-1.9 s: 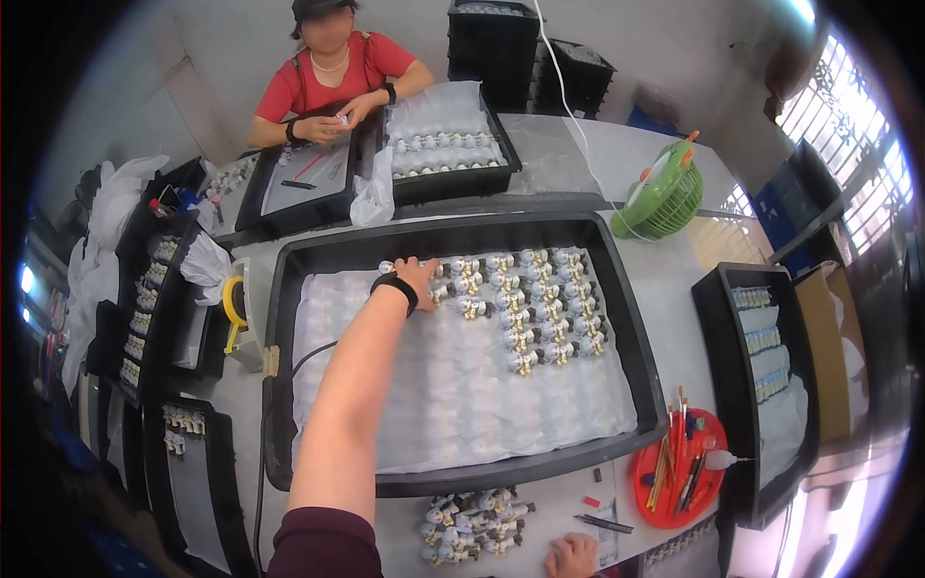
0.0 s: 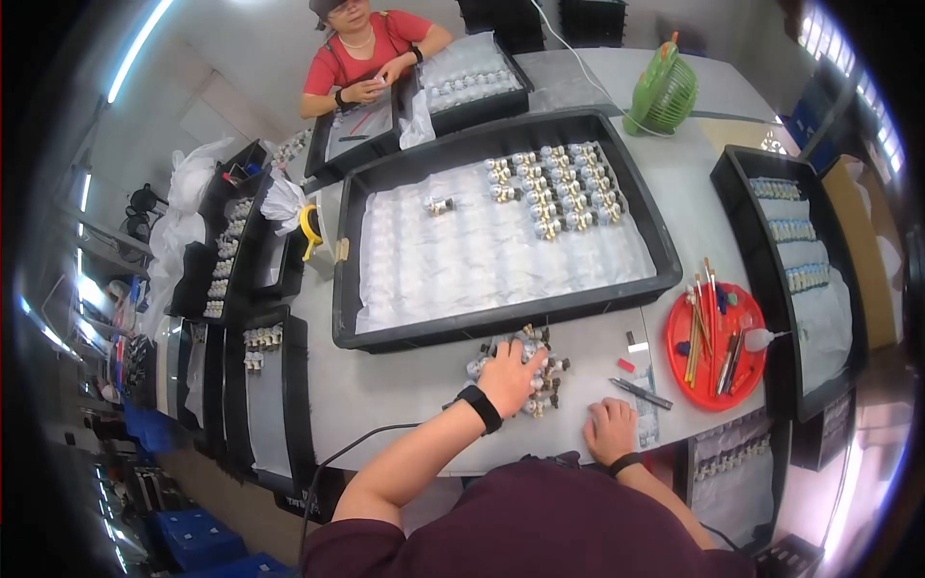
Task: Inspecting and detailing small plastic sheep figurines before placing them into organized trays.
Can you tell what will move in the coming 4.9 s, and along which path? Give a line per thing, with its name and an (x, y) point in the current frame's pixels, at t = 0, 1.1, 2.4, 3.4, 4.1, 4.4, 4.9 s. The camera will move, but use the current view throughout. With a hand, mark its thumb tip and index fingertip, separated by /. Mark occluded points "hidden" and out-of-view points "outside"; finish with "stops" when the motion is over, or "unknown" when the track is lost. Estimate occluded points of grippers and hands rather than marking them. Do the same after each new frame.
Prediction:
bunch of three white and grey figurines: (502, 178) (502, 178) (514, 186) (437, 363) (448, 377) stops
white and grey sheep figurine: (439, 207) (535, 396) hidden (527, 425) stops
left hand: (533, 388)/(546, 350) (522, 393)/(529, 377) (515, 214)/(516, 182) (444, 394)/(442, 379) (457, 418)/(447, 405) (473, 436)/(460, 422) (481, 440)/(468, 420)
right hand: (592, 423)/(594, 409) (592, 424)/(594, 411) (593, 434)/(593, 423) (595, 427)/(596, 413) (589, 420)/(590, 408) (594, 434)/(594, 421) (584, 471)/(587, 468)

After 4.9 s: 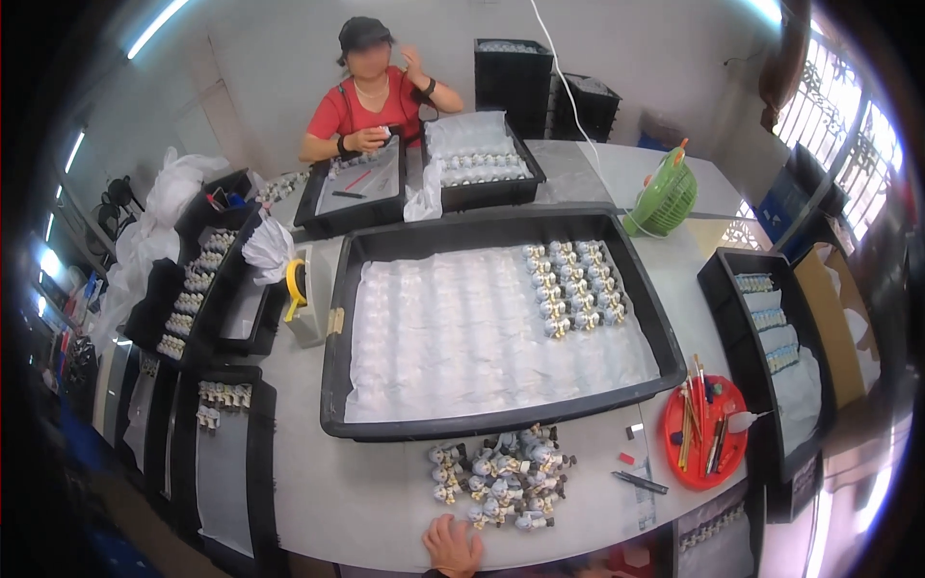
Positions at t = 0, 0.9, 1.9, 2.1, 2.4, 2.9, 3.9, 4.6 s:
left hand: (472, 534)/(457, 514) (447, 545)/(437, 528) (454, 541)/(446, 524) (458, 538)/(451, 525) (461, 537)/(454, 523) (463, 539)/(455, 525) (470, 531)/(466, 524) (476, 522)/(474, 519)
right hand: (565, 556)/(566, 553) (538, 519)/(537, 519) (542, 511)/(541, 511) (544, 509)/(543, 509) (549, 509)/(547, 508) (556, 513)/(555, 514) (590, 537)/(589, 533) outside

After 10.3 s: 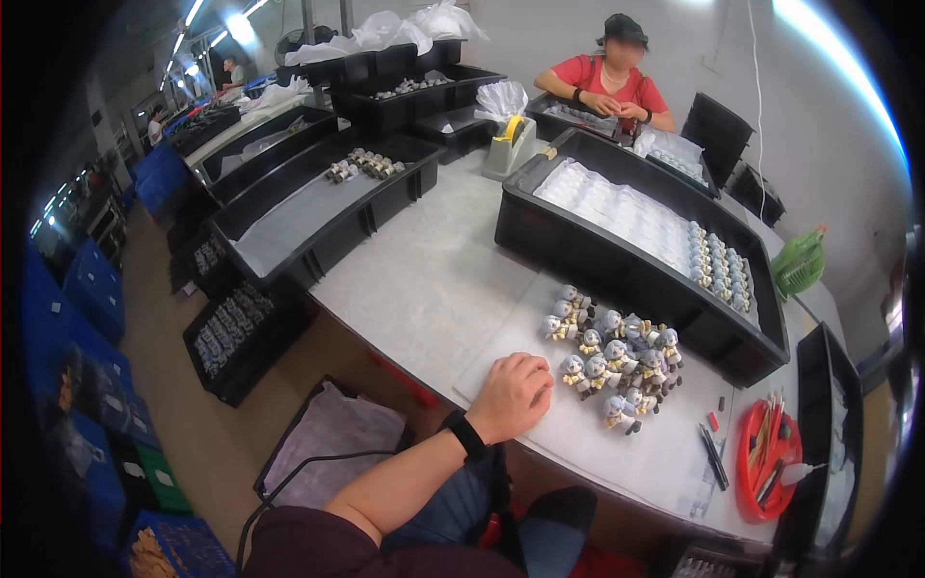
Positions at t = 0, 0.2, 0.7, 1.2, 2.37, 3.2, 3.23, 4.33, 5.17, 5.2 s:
white and grey sheep figurine: (622, 415) (622, 415) (622, 415) (622, 415) (619, 417) (617, 431) (617, 431) (615, 431) (598, 420) (600, 422)
left hand: (545, 394)/(547, 386) (545, 394)/(547, 387) (541, 391)/(542, 384) (542, 392)/(546, 385) (607, 406)/(617, 398) (607, 411)/(619, 406) (606, 411)/(618, 406) (602, 412)/(612, 402) (586, 409)/(591, 388) (586, 408)/(591, 389)
right hand: outside (541, 560)/(552, 545) (543, 524)/(567, 500) (544, 546)/(547, 545) (629, 438)/(624, 428) (603, 459)/(636, 434) (602, 460)/(635, 435) (602, 459)/(633, 435) (590, 438)/(615, 417) (594, 438)/(618, 419)

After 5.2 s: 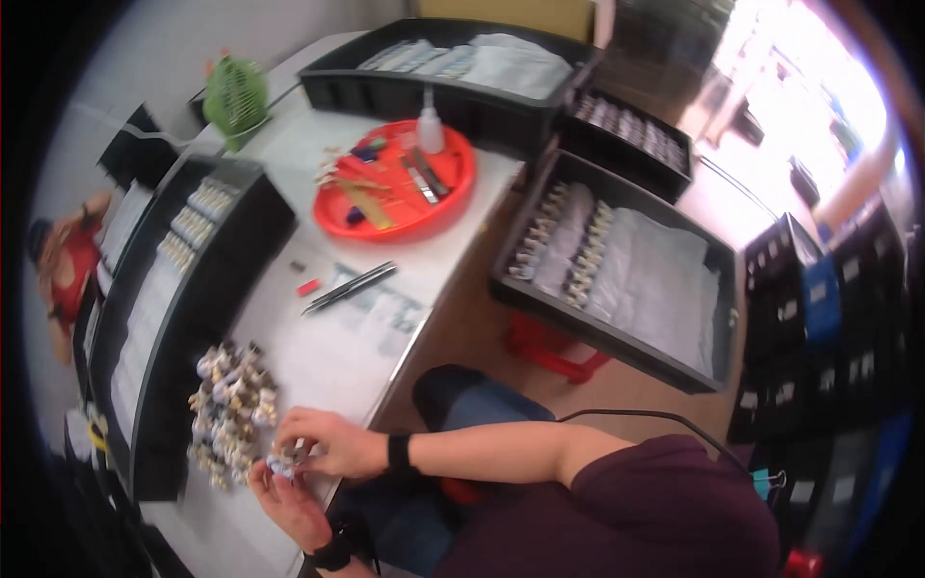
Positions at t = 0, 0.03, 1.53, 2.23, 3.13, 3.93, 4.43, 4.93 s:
white and grey sheep figurine: (286, 462) (287, 460) (648, 229) (644, 230) hidden hidden hidden hidden
white and grey sheep figurine: (214, 365) (214, 365) (214, 365) (214, 365) (214, 365) (224, 359) (270, 408) (286, 431)
left hand: (275, 476)/(263, 457) (275, 476)/(263, 458) (321, 454)/(310, 455) (319, 457)/(309, 458) (338, 450)/(324, 446) (220, 357)/(212, 351) (250, 418)/(240, 399) (269, 449)/(267, 432)
right hand: (303, 473)/(279, 447) (301, 472)/(280, 447) (654, 236)/(649, 224) (649, 235)/(645, 223) (551, 220)/(543, 203) (312, 425)/(301, 414) (306, 430)/(286, 382) (315, 438)/(300, 418)

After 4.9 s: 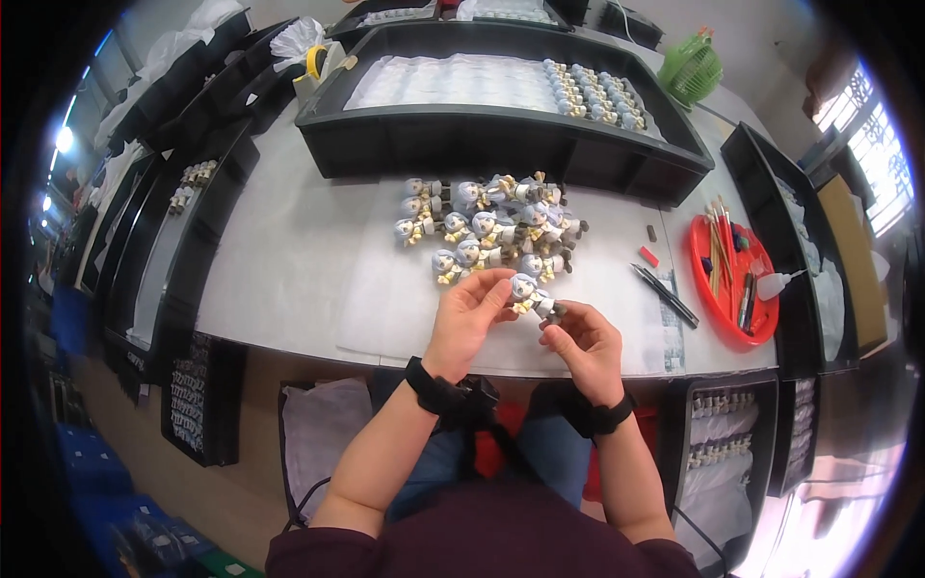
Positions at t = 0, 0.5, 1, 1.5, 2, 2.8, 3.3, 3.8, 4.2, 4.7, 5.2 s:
white and grey sheep figurine: (533, 298) (532, 301) (527, 310) (528, 312) (529, 313) (532, 309) (531, 309) (531, 310) (530, 308) (604, 319) (745, 484)
left hand: (504, 285)/(517, 275) (503, 292)/(511, 280) (518, 320)/(514, 272) (519, 327)/(515, 273) (520, 326)/(515, 277) (523, 317)/(517, 275) (521, 319)/(518, 275) (519, 320)/(519, 277) (519, 318)/(518, 285) (488, 304)/(491, 288) (481, 301)/(484, 288)
right hand: (547, 332)/(551, 306) (547, 336)/(551, 309) (548, 339)/(558, 307) (544, 339)/(561, 306) (543, 342)/(562, 311) (547, 339)/(563, 308) (542, 345)/(561, 307) (542, 343)/(560, 307) (537, 342)/(557, 304) (608, 339)/(624, 311) (740, 484)/(747, 479)

